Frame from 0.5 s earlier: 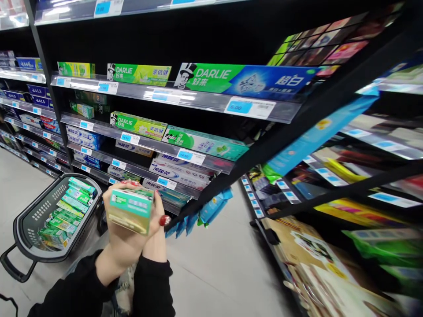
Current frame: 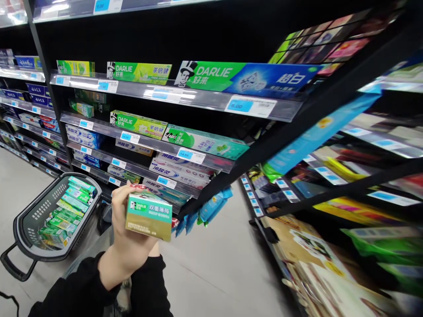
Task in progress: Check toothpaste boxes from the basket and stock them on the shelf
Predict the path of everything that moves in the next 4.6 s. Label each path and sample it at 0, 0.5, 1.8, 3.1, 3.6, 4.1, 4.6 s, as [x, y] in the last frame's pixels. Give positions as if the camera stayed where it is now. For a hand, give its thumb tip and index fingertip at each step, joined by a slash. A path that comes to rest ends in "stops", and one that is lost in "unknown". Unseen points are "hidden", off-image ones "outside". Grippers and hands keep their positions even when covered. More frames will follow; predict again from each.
green and gold Darlie toothpaste box: [149, 214] [136, 194] [139, 193] [139, 192] [142, 210] [140, 217] [146, 205]

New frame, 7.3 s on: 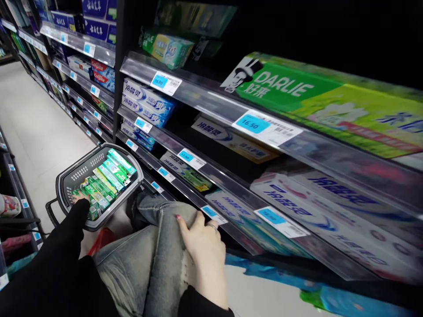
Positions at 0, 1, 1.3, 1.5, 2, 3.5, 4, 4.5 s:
green and gold Darlie toothpaste box: [165, 49] outside [161, 29] [173, 134] hidden hidden hidden hidden
right hand: [182, 214]/[200, 213] [188, 213]/[204, 210] [188, 213]/[203, 209] [191, 218]/[199, 211] unknown

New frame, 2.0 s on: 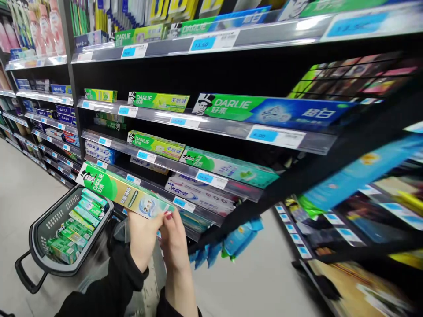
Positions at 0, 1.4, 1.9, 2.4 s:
green and gold Darlie toothpaste box: [124, 193] [149, 221] [147, 219] [146, 212]
right hand: [163, 211]/[158, 197] [238, 250]/[198, 209] [229, 243]/[197, 208] [196, 218]/[177, 201]

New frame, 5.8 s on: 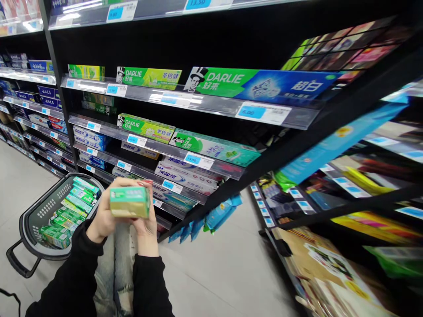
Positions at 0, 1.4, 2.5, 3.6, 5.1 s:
green and gold Darlie toothpaste box: [130, 201] [130, 202] [120, 197] [135, 187] [135, 185]
left hand: [140, 216]/[137, 185] [110, 174]/[126, 169] [84, 196]/[85, 170] [109, 185]/[106, 162] [112, 185]/[110, 161]

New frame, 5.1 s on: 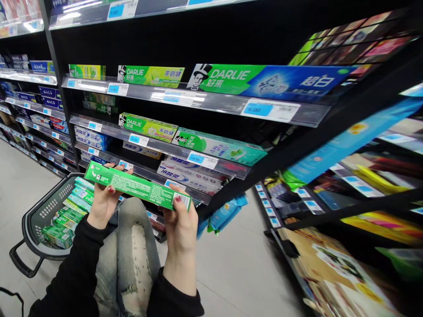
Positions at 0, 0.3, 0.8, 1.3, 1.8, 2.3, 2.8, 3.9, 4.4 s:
left hand: [114, 186]/[112, 161] [115, 188]/[112, 162] [119, 191]/[114, 161] [121, 191]/[115, 161] stops

